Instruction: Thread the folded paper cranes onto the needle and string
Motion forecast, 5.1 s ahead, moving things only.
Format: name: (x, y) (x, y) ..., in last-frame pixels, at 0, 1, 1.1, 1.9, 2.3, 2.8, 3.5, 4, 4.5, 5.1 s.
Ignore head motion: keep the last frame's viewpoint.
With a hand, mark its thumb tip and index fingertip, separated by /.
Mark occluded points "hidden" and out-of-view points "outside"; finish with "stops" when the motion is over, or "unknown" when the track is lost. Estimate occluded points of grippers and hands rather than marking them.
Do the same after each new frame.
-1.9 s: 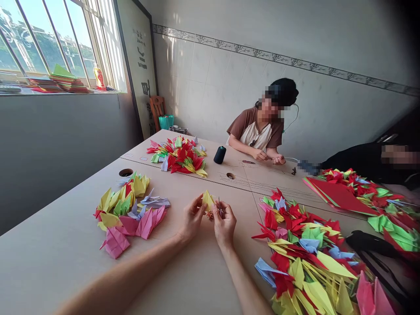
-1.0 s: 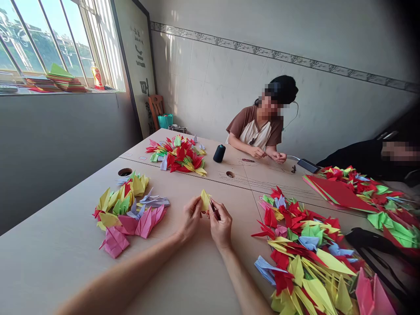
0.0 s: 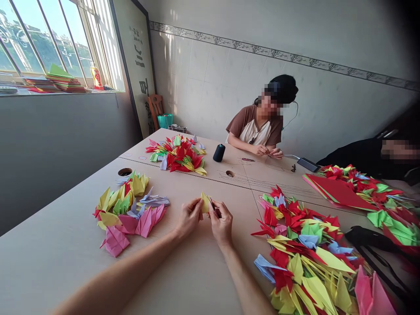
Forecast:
yellow paper crane: (205, 204) (204, 206) (205, 206) (204, 202) (197, 195) (198, 195) (199, 195) (203, 199) (206, 198) (202, 194)
left hand: (204, 200)/(208, 207) (206, 201)/(207, 209) (206, 201)/(207, 209) (205, 198)/(204, 204) (197, 192)/(196, 198) (199, 192)/(198, 198) (199, 192)/(199, 197) (203, 195)/(203, 201) (205, 197)/(210, 205) (202, 196)/(203, 199)
right hand: (211, 207)/(209, 201) (211, 205)/(208, 204) (211, 205)/(208, 203) (212, 204)/(212, 200) (205, 209)/(205, 205) (204, 209)/(202, 209) (205, 209)/(202, 209) (210, 204)/(209, 203) (210, 208)/(208, 205) (206, 207)/(208, 200)

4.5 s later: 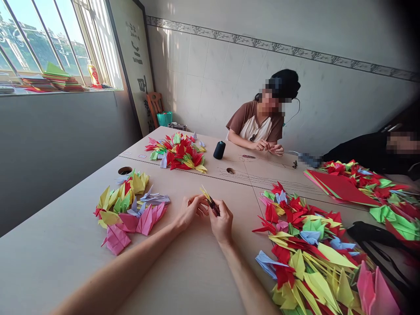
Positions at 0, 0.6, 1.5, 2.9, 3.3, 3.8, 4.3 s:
yellow paper crane: (207, 196) (203, 191) (200, 188) (207, 195) (208, 198) (209, 199) (206, 196)
left hand: (205, 195)/(210, 202) (202, 194)/(204, 196) (203, 194)/(202, 193) (204, 194)/(208, 199) (209, 201)/(205, 196) (209, 202)/(203, 195) (207, 198)/(209, 195)

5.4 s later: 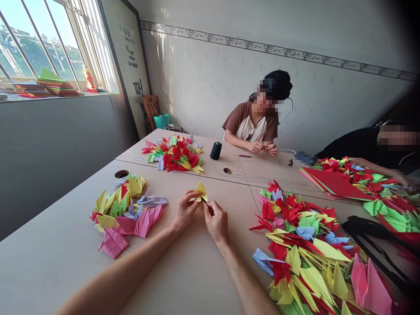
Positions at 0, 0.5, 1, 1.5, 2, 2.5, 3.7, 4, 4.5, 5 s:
yellow paper crane: (201, 192) (202, 194) (203, 195) (203, 196) (203, 196) (202, 194) (206, 195) (206, 198) (192, 160) (175, 148)
small dark thread snips: (209, 207) (209, 208) (210, 208) (211, 208) (211, 208) (210, 208) (216, 203) (216, 204) (220, 202) (220, 201)
left hand: (201, 200)/(204, 194) (202, 201)/(205, 195) (202, 201)/(206, 196) (202, 202)/(206, 196) (202, 201)/(206, 196) (201, 200)/(204, 194) (205, 199)/(206, 201) (205, 200)/(204, 203) (189, 162)/(189, 163) (177, 151)/(176, 153)
right hand: (205, 204)/(203, 208) (205, 204)/(206, 212) (205, 204)/(206, 213) (206, 204)/(206, 212) (206, 204)/(206, 212) (205, 204)/(205, 210) (210, 200)/(210, 198) (210, 201)/(209, 202) (216, 197)/(213, 199) (218, 196)/(214, 199)

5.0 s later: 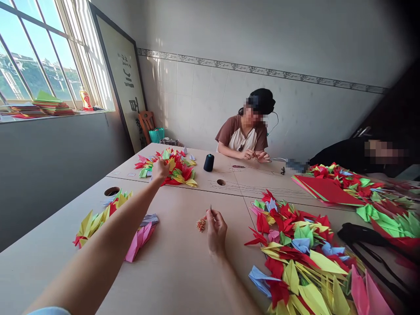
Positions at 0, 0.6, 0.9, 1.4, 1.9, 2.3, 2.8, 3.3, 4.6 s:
pale blue paper crane: (150, 220) (150, 220) (150, 220) (150, 220) (134, 221) (183, 221) (191, 220) (189, 214) (185, 214)
left hand: (170, 166)/(169, 167) (173, 165)/(170, 166) (167, 164)/(163, 168) (157, 222)/(155, 215) (161, 215)/(161, 208) (199, 209)/(196, 211) (201, 203)/(198, 215) (198, 216)/(199, 217) (190, 212)/(196, 218)
right hand: (210, 211)/(206, 214) (211, 210)/(206, 214) (210, 211)/(206, 214) (210, 213)/(206, 216) (210, 212)/(206, 216) (209, 213)/(207, 215) (202, 216)/(203, 214) (201, 217)/(203, 215) (200, 218)/(199, 220)

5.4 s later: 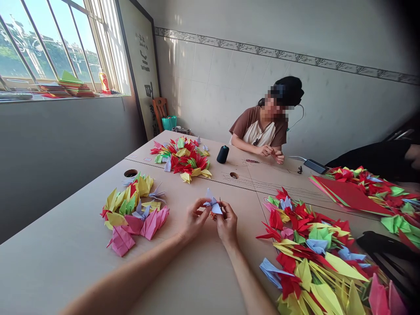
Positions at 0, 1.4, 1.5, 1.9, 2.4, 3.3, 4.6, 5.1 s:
pale blue paper crane: (213, 206) (207, 198) (206, 196) (205, 197) (203, 196) (209, 198) (214, 213) (217, 199)
small dark thread snips: (222, 209) (222, 209) (223, 209) (225, 209) (214, 208) (215, 210) (225, 208) (231, 207)
left hand: (211, 207)/(212, 203) (207, 201)/(211, 203) (207, 201)/(210, 202) (206, 201)/(206, 198) (204, 202)/(206, 196) (209, 207)/(212, 200) (208, 213)/(213, 220) (209, 210)/(209, 206)
right hand: (215, 208)/(215, 204) (217, 205)/(214, 206) (218, 204)/(215, 204) (219, 204)/(217, 201) (211, 209)/(211, 205) (211, 208)/(209, 206) (220, 204)/(219, 207) (224, 203)/(226, 208)

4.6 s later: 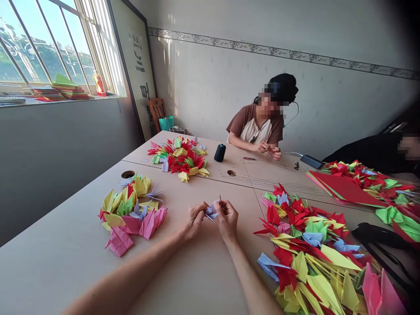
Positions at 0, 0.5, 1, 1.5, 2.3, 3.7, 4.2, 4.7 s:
pale blue paper crane: (211, 211) (213, 197) (208, 197) (203, 198) (199, 194) (204, 197) (200, 196) (205, 198)
small dark thread snips: (222, 206) (228, 205) (223, 205) (219, 208) (209, 206) (210, 208) (217, 206) (218, 206)
left hand: (205, 211)/(210, 217) (206, 208)/(206, 204) (205, 202)/(207, 192) (203, 199)/(205, 194) (200, 202)/(204, 192) (203, 204)/(209, 196) (201, 202)/(204, 192) (204, 199)/(206, 193)
right hand: (217, 201)/(215, 205) (220, 200)/(223, 205) (215, 203)/(218, 206) (211, 205)/(213, 209) (207, 207)/(208, 206) (209, 208)/(207, 208) (212, 206)/(214, 202) (212, 203)/(210, 199)

